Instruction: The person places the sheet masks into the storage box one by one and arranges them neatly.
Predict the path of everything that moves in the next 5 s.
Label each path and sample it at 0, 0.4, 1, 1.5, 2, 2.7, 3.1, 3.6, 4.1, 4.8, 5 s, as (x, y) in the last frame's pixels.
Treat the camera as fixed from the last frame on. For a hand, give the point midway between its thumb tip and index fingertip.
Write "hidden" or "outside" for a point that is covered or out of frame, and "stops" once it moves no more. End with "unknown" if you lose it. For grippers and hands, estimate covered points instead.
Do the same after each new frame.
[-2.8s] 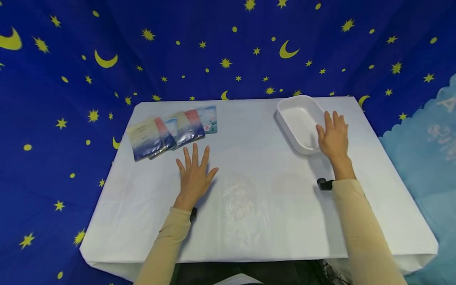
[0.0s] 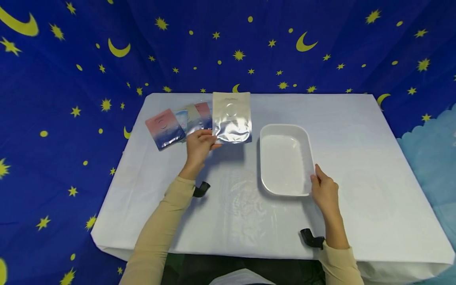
cream and blue sheet mask packet: (232, 118) (265, 137) (279, 153) (281, 153) (274, 158) stops
pink and blue sheet mask packet: (165, 129) (165, 129) (165, 129) (165, 129) (165, 129) (165, 129) (162, 124) (163, 123) (162, 125) (184, 113) (201, 112)
left hand: (214, 135) (248, 150) (272, 161) (274, 159) (212, 130) (152, 143) (153, 144) (157, 143) (155, 141) (173, 129) (188, 128)

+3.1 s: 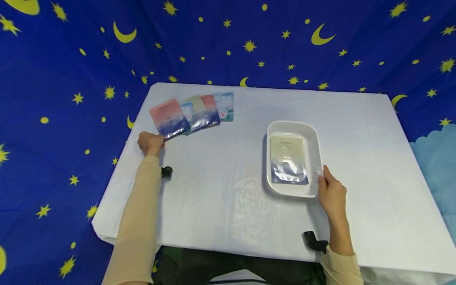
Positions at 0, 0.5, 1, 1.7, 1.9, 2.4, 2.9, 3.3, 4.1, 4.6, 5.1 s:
pink and blue sheet mask packet: (170, 119) (169, 117) (168, 119) (192, 107) (210, 106) (254, 123) (286, 140) (291, 148) (296, 160) stops
left hand: (157, 136) (161, 135) (159, 133) (178, 122) (194, 122) (236, 135) (267, 149) (274, 155) (269, 155) (202, 123) (160, 126)

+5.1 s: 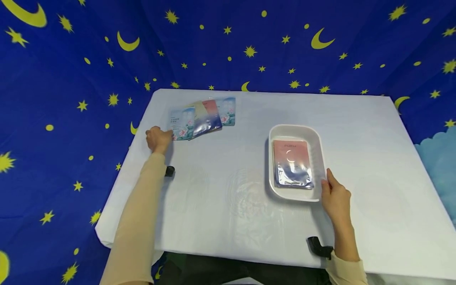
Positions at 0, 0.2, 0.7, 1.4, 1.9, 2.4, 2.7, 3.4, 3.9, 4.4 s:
light blue floral sheet mask packet: (181, 123) (181, 123) (180, 125) (187, 123) (212, 116) (257, 124) (281, 141) (293, 157) (294, 164) (292, 168)
left hand: (163, 131) (165, 133) (163, 135) (170, 134) (195, 128) (237, 134) (261, 149) (280, 161) (284, 162) (261, 149)

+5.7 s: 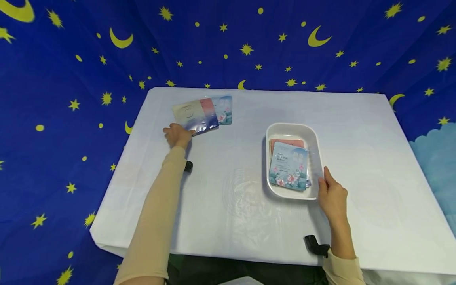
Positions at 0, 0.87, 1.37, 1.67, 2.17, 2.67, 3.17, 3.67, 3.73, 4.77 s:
cream and blue sheet mask packet: (190, 117) (188, 120) (193, 117) (201, 113) (228, 110) (273, 132) (287, 146) (289, 155) (288, 155) (291, 161)
left hand: (183, 130) (178, 135) (182, 132) (189, 128) (213, 127) (253, 146) (269, 156) (276, 161) (276, 161) (198, 122)

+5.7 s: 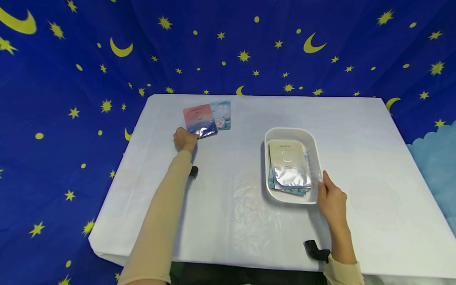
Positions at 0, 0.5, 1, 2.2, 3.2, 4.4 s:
pink and blue sheet mask packet: (200, 121) (199, 121) (197, 122) (198, 121) (248, 118) (286, 157)
left hand: (190, 135) (189, 134) (190, 134) (188, 135) (229, 133) (274, 167)

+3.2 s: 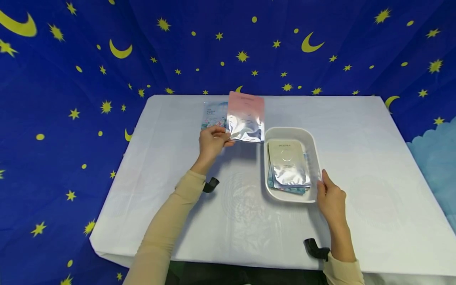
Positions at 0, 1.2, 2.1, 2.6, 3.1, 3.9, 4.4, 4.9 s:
pink and blue sheet mask packet: (246, 117) (284, 156) (287, 161) stops
light blue floral sheet mask packet: (215, 114) (215, 114) (215, 114) (215, 114) (215, 117) (219, 123) (217, 127) (215, 139)
left hand: (228, 133) (273, 166) (204, 120) (201, 127) (197, 127) (206, 129) (210, 129) (199, 149)

